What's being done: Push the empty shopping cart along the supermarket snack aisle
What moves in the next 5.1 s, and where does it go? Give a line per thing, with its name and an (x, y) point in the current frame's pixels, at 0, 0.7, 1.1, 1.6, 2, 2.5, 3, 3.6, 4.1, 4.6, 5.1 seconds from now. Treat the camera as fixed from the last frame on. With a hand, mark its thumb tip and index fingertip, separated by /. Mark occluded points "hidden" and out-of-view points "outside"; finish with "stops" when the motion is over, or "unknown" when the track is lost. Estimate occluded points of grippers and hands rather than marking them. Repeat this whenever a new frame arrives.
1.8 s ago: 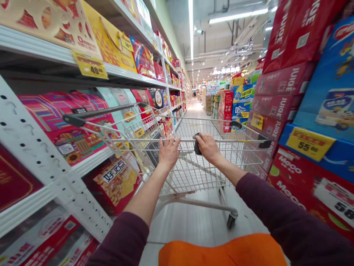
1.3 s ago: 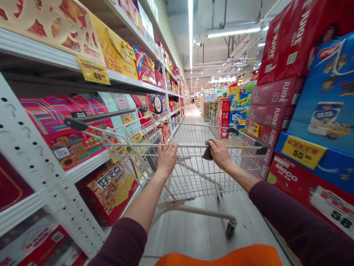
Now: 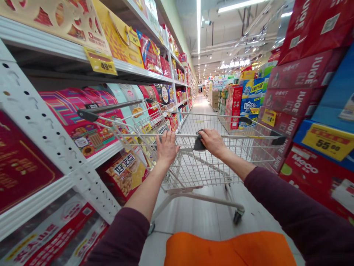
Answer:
dark gray cleaning cloth: (199, 142) (191, 139) (203, 135) (194, 136) (189, 134) (155, 134) (165, 134) (188, 133) (198, 136) (194, 136) (216, 135)
left hand: (177, 145)/(175, 132) (186, 142)/(187, 128) (206, 139)/(203, 131) (192, 139)/(195, 132) (188, 139)/(192, 133) (157, 138)/(160, 133) (165, 138)/(169, 132) (189, 139)/(193, 133) (198, 139)/(199, 130) (192, 139)/(195, 130) (214, 139)/(217, 132)
right hand: (202, 138)/(199, 134) (193, 140)/(190, 128) (207, 149)/(204, 134) (210, 150)/(207, 136) (201, 149)/(199, 136) (202, 150)/(199, 137) (193, 150)/(191, 137) (202, 149)/(201, 136) (210, 147)/(208, 133) (217, 148)/(216, 134) (220, 148)/(220, 134)

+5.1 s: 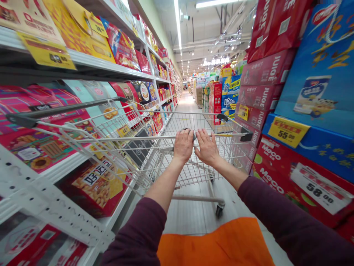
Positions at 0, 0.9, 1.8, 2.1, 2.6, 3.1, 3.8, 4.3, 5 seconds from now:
dark gray cleaning cloth: (191, 134) (180, 141) (204, 143) (222, 143) (225, 139) (238, 140) (217, 141) (190, 137) (184, 140)
left hand: (190, 139)/(192, 132) (183, 148)/(178, 132) (184, 143)/(181, 135) (183, 143)/(181, 135) (184, 142)/(182, 135) (183, 142)/(181, 135) (183, 147)/(180, 136) (182, 151)/(177, 136) (181, 155)/(176, 138)
right hand: (196, 147)/(195, 133) (184, 141)/(181, 135) (207, 139)/(204, 135) (226, 139)/(224, 134) (226, 140)/(222, 132) (241, 137)/(236, 130) (219, 141)/(214, 132) (196, 143)/(188, 135) (191, 144)/(184, 136)

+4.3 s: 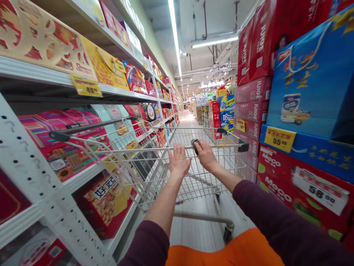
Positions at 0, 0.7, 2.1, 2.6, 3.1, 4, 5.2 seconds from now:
dark gray cleaning cloth: (195, 146) (191, 148) (179, 153) (197, 151) (193, 153) (178, 154) (204, 151)
left hand: (189, 157)/(184, 145) (189, 161)/(184, 146) (173, 164)/(168, 147) (172, 164)/(169, 148) (166, 164)/(166, 147) (165, 165)/(166, 149) (174, 162)/(172, 147)
right hand: (201, 150)/(194, 143) (197, 152)/(190, 144) (182, 150)/(177, 145) (199, 149)/(193, 144) (193, 151)/(187, 146) (179, 152)/(174, 147) (205, 149)/(199, 144)

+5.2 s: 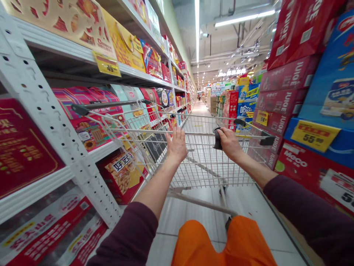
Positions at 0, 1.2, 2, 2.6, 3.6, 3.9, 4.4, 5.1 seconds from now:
dark gray cleaning cloth: (218, 139) (247, 141) (238, 141) (209, 140) (209, 140) (195, 135) (200, 140) (193, 140)
left hand: (186, 145)/(185, 131) (194, 147)/(194, 131) (194, 148)/(194, 131) (191, 149)/(191, 131) (186, 147)/(183, 131) (186, 148)/(184, 131) (176, 147)/(174, 130) (171, 148)/(168, 131)
right hand: (220, 137)/(214, 131) (249, 138)/(243, 131) (241, 139)/(234, 131) (213, 137)/(207, 131) (213, 137)/(206, 131) (198, 137)/(192, 130) (203, 138)/(196, 131) (195, 138)/(189, 132)

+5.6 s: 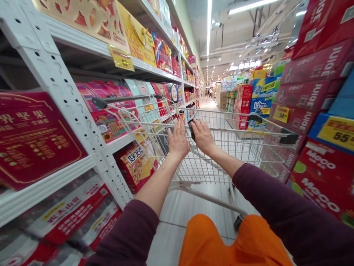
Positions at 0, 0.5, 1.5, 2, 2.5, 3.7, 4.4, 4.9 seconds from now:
dark gray cleaning cloth: (192, 129) (205, 133) (161, 123) (172, 124) (160, 123) (175, 123) (173, 127) (184, 140)
left hand: (186, 141)/(184, 122) (202, 131)/(201, 123) (161, 126)/(163, 119) (172, 128)/(175, 122) (161, 127)/(163, 120) (175, 129)/(178, 121) (169, 136)/(175, 129) (180, 142)/(184, 133)
right hand: (195, 131)/(189, 123) (206, 141)/(205, 124) (209, 141)/(205, 127) (210, 140)/(206, 129) (209, 140)/(206, 129) (209, 142)/(205, 128) (213, 142)/(207, 129) (183, 149)/(181, 136)

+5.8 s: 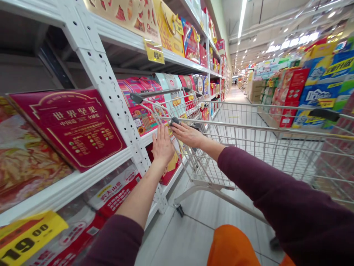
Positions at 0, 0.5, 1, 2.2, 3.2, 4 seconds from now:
dark gray cleaning cloth: (175, 122) (179, 123) (195, 144) (204, 135) (206, 131) (221, 133)
left hand: (169, 142)/(167, 126) (172, 141)/(170, 127) (181, 150)/(179, 135) (207, 143)/(209, 133) (199, 150)/(200, 134) (208, 149)/(209, 132)
right hand: (179, 138)/(170, 137) (182, 137)/(173, 133) (195, 153)/(189, 151) (207, 143)/(197, 135) (213, 146)/(204, 143) (223, 148)/(212, 144)

